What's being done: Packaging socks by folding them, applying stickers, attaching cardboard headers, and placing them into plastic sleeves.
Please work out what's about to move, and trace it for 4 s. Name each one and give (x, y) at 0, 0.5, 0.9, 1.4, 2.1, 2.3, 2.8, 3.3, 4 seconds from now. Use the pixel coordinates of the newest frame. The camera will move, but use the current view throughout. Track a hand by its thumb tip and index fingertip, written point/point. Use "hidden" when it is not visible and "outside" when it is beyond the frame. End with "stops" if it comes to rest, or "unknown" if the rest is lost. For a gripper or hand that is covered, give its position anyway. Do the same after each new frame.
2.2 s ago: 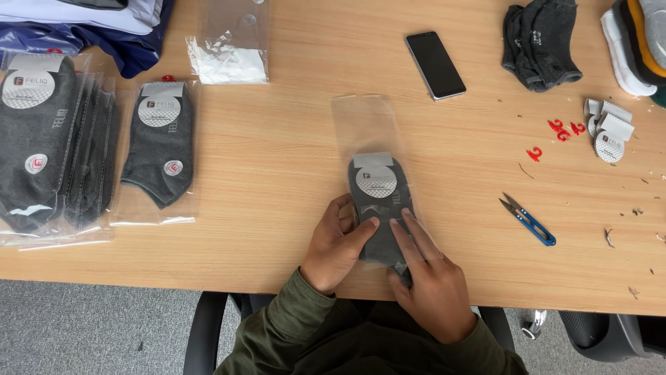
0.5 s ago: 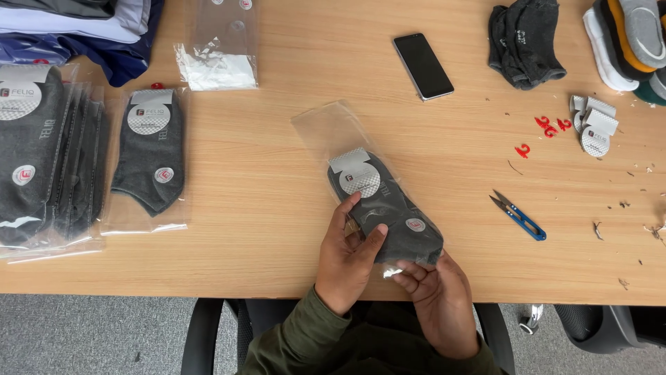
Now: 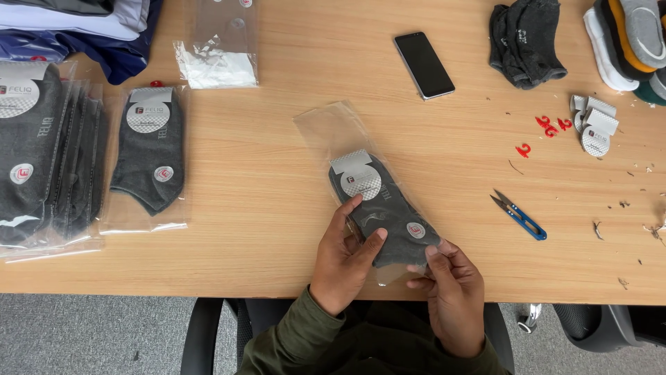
dark gray socks with cardboard header: (384, 214) (383, 216) (392, 222) (401, 228) (391, 201) (392, 207) (388, 233) (387, 248) (396, 252)
clear plastic sleeve: (364, 190) (368, 192) (377, 198) (386, 206) (379, 236) (381, 236) (380, 250) (381, 263) (392, 261)
left hand: (382, 231)/(364, 196) (385, 235)/(365, 200) (387, 254)/(373, 207) (360, 246)/(381, 221) (371, 155)/(384, 141) (372, 163)/(383, 141) (385, 160)/(397, 158) (399, 170)/(417, 171) (395, 168)/(418, 173)
right hand: (432, 252)/(434, 248) (425, 251)/(431, 231) (414, 247)/(430, 215) (446, 288)/(432, 216) (436, 177)/(448, 121) (433, 165)/(417, 153) (431, 198)/(419, 181) (423, 210)/(400, 189) (435, 215)/(442, 193)

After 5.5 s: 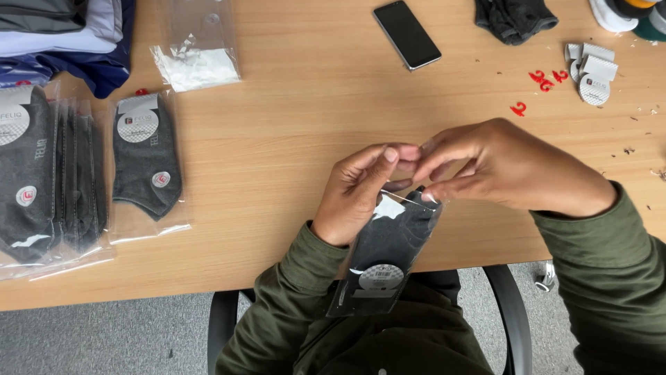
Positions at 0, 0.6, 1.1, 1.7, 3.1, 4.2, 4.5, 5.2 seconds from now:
dark gray socks with cardboard header: (390, 246) (380, 234) (393, 190) (379, 201) (386, 170) (399, 169) (392, 186) (392, 223)
clear plastic sleeve: (390, 240) (383, 209) (398, 174) (388, 188) (401, 158) (422, 165) (412, 190) (409, 238)
left hand: (395, 153)/(417, 151) (383, 109)/(407, 115) (363, 183)/(366, 179) (359, 172)/(367, 167) (346, 251)/(312, 180) (354, 219)/(350, 224) (331, 212)/(340, 232) (331, 203)/(333, 194)
right hand: (429, 201)/(412, 184) (425, 196)/(407, 192) (412, 114)/(419, 129) (436, 167)/(420, 176) (457, 124)/(456, 129) (541, 158)/(542, 151) (517, 222)/(506, 217) (572, 189)/(552, 196)

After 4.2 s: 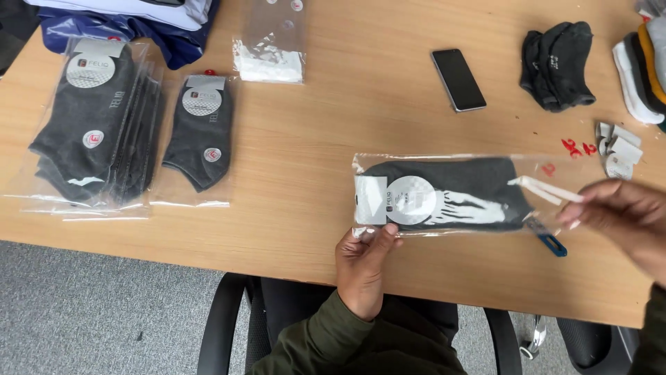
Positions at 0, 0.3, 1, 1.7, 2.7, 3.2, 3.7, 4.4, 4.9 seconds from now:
dark gray socks with cardboard header: (439, 193) (428, 208) (426, 241) (435, 250) (414, 252) stops
clear plastic sleeve: (463, 194) (447, 216) (440, 259) (441, 265) (416, 262) stops
left hand: (393, 228)/(387, 233) (371, 218)/(375, 238) (372, 209)/(374, 202) (383, 215)/(404, 201) (405, 202)/(401, 195) (406, 193)/(401, 197) (398, 214)/(393, 194) (387, 219)/(389, 202) (397, 207)/(395, 199)
right hand: (573, 213)/(575, 207) (538, 269)/(527, 262) (599, 246)/(578, 250) (433, 216)/(421, 219) (419, 217)/(431, 234) (430, 216)/(427, 227) (412, 224)/(414, 208) (409, 230)/(412, 212) (407, 225)/(412, 213)

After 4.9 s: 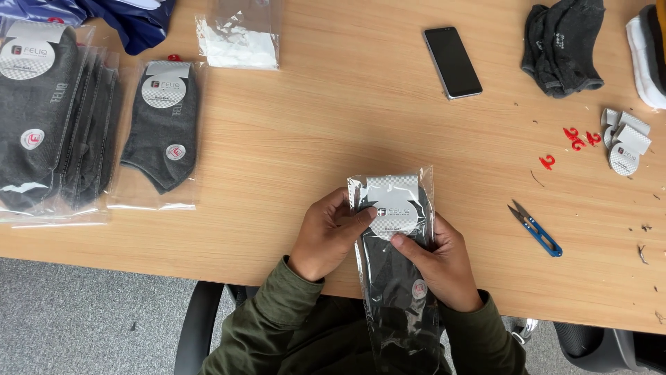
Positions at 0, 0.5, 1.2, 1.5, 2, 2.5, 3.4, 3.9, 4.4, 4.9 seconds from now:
dark gray socks with cardboard header: (398, 262) (396, 264) (402, 280) (398, 275) (402, 262) (403, 264) (460, 342) (468, 349) (466, 346) (455, 343)
clear plastic sleeve: (400, 274) (398, 275) (402, 286) (398, 283) (402, 273) (403, 271) (457, 337) (463, 343) (462, 340) (451, 338)
small red plastic hook: (546, 162) (546, 162) (546, 162) (546, 162) (546, 162) (555, 151) (496, 313) (512, 323) (489, 310) (482, 301)
left hand: (378, 212)/(377, 202) (376, 211)/(376, 201) (390, 224)/(390, 211) (386, 219)/(387, 211) (379, 215)/(371, 225) (382, 218)/(382, 218) (452, 321)/(460, 300) (451, 333)/(457, 303) (453, 330)/(456, 300) (449, 323)/(446, 290)
right hand: (389, 231)/(396, 217) (400, 225)/(398, 218) (430, 206)/(433, 198) (463, 207)/(460, 196) (580, 176)/(580, 163) (562, 153)/(564, 151) (531, 321)/(511, 311) (555, 333)/(526, 313) (514, 314)/(500, 301) (499, 311)/(496, 298)

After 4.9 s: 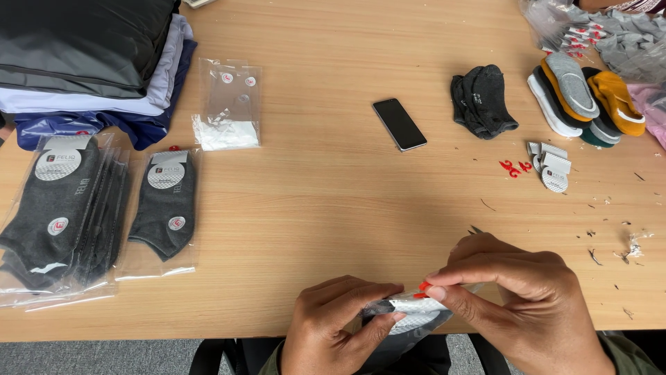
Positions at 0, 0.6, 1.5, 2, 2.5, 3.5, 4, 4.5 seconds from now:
dark gray socks with cardboard header: (408, 327) (408, 330) (400, 329) (401, 327) (360, 229) (371, 230) stops
clear plastic sleeve: (408, 327) (408, 330) (401, 329) (401, 326) (369, 255) (374, 256) stops
small red plastic hook: (423, 291) (426, 288) (412, 274) (415, 267) (332, 166) (365, 173) stops
left hand: (403, 314)/(398, 289) (400, 311)/(396, 291) (395, 295)/(395, 280) (398, 292)/(396, 276) (332, 187)/(321, 183) (349, 334)/(360, 295) (356, 295)/(364, 298) (354, 293)/(361, 291)
right hand: (433, 294)/(427, 282) (438, 293)/(436, 278) (420, 273)/(420, 267) (425, 271)/(420, 260) (370, 246)/(370, 251) (401, 340)/(394, 313) (403, 327)/(394, 314) (402, 329)/(395, 315)

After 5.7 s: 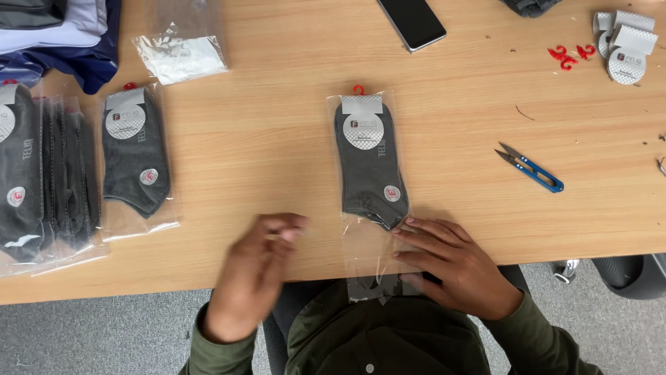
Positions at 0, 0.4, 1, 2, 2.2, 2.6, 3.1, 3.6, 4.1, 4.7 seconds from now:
dark gray socks with cardboard header: (370, 161) (370, 161) (370, 153) (369, 216) (368, 216) (362, 212) (363, 216) (365, 219) (365, 219) (368, 227)
clear plastic sleeve: (373, 194) (373, 194) (378, 187) (365, 198) (367, 208) (361, 205) (362, 209) (365, 211) (365, 211) (367, 219)
small red plastic hook: (359, 91) (359, 91) (349, 88) (381, 291) (378, 289) (369, 285) (369, 287) (375, 292) (375, 292) (373, 311)
left hand: (289, 235)/(302, 225) (252, 217)/(254, 210) (230, 223)/(233, 206) (327, 128)/(332, 120) (319, 131)/(327, 121) (319, 142)/(329, 131) (314, 151)/(325, 147) (331, 163)/(324, 153) (333, 164)/(320, 157) (339, 137)/(340, 132)
right hand: (404, 275)/(397, 258) (399, 276)/(398, 259) (418, 253)/(416, 248) (366, 123)/(364, 107) (372, 125)/(369, 115) (372, 131)/(363, 126) (384, 144)/(367, 139) (376, 155)/(358, 151) (388, 185)/(354, 167) (374, 132)/(367, 128)

